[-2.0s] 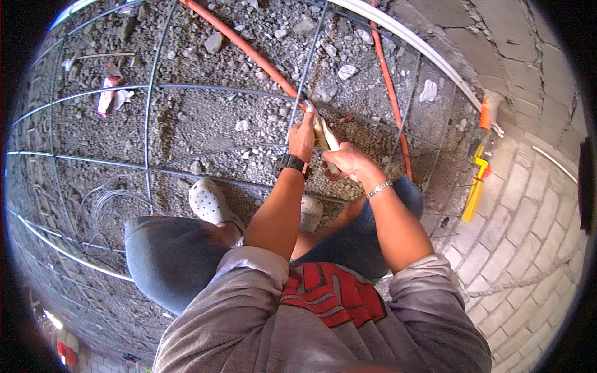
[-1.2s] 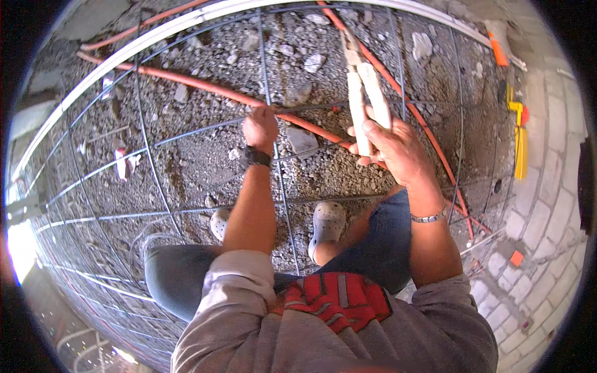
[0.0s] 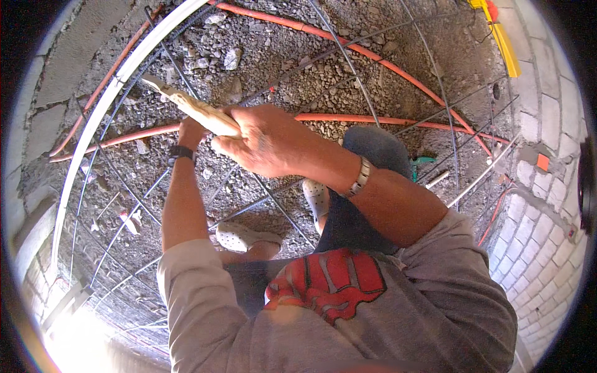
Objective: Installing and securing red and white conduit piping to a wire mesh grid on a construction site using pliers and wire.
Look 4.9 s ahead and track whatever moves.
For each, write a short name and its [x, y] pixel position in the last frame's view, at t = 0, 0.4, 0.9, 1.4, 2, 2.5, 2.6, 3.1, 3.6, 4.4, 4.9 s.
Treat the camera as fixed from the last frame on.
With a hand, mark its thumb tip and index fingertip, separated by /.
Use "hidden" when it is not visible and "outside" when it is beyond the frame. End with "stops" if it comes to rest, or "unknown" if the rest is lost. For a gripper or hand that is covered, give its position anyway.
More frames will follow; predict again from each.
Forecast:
pliers with cream handles: [196, 110] [127, 105] [270, 1] [215, 34] [211, 111] [189, 134] [186, 137] [184, 136] [177, 135] [184, 218] [162, 229]
coil of thin tie wire: [181, 278] [181, 278] [181, 278] [181, 278] [181, 278] [181, 278] [206, 303] [204, 296] [191, 308] [191, 278] [193, 275]
left hand: [205, 124]/[205, 115] [163, 154]/[166, 145] [217, 110]/[210, 114] [190, 128]/[192, 122] [209, 274]/[208, 280] [248, 253]/[245, 257] [247, 253]/[245, 257] [241, 246]/[244, 250] [220, 260]/[225, 259] [248, 245]/[251, 243] [244, 243]/[249, 241]
right hand: [220, 144]/[233, 132] [172, 146]/[164, 118] [270, 28]/[242, 24] [218, 76]/[214, 62] [214, 118]/[210, 111] [195, 144]/[200, 135] [192, 147]/[196, 138] [187, 145]/[196, 139] [180, 144]/[191, 139] [202, 212]/[203, 201] [181, 240]/[180, 225]

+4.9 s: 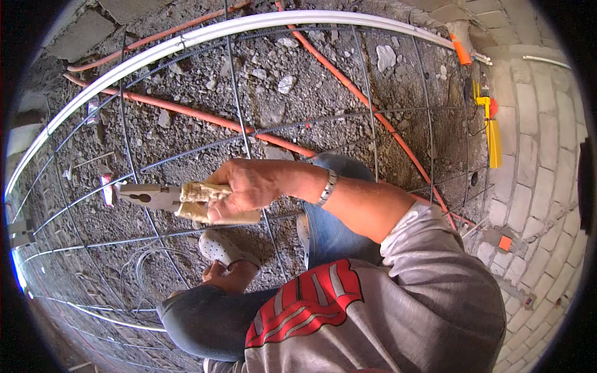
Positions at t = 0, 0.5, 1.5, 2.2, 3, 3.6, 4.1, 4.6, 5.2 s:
pliers with cream handles: [189, 201] [237, 213] hidden hidden hidden hidden hidden hidden hidden
coil of thin tie wire: [163, 272] [145, 306] hidden hidden hidden hidden hidden hidden hidden
left hand: [219, 258]/[223, 258] [164, 323]/[168, 322] unknown
right hand: [214, 219]/[207, 206] [231, 231]/[212, 212] unknown

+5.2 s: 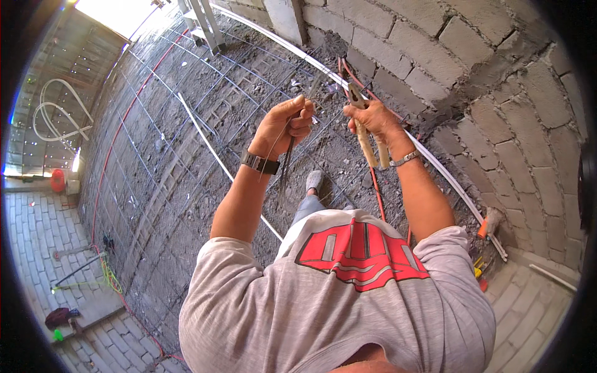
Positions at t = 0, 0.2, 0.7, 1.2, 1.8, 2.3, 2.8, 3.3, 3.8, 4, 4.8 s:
pliers with cream handles: [366, 126] [361, 135] [346, 147] [363, 145] [391, 161] [346, 135] [342, 136] [341, 146] [340, 143] [338, 144] [331, 140]
coil of thin tie wire: [298, 131] [298, 127] [294, 132] [284, 131] [277, 109] [279, 114] [280, 127] [274, 133] [278, 137] [278, 139] [286, 138]
left hand: [297, 93]/[306, 110] [291, 92]/[300, 107] [304, 100]/[312, 97] [299, 88]/[305, 88] [247, 65]/[259, 64] [259, 69]/[270, 68] [263, 81]/[276, 81] [256, 87]/[267, 87] [267, 95]/[278, 96] [267, 95]/[278, 96] [282, 83]/[290, 87]
right hand: [345, 110]/[349, 116] [339, 120]/[345, 127] [322, 134]/[327, 141] [358, 124]/[354, 131] [390, 158]/[382, 159] [354, 157]/[341, 140] [347, 156]/[339, 140] [347, 169]/[340, 157] [343, 162]/[339, 156] [339, 158]/[334, 159] [320, 162]/[326, 164]

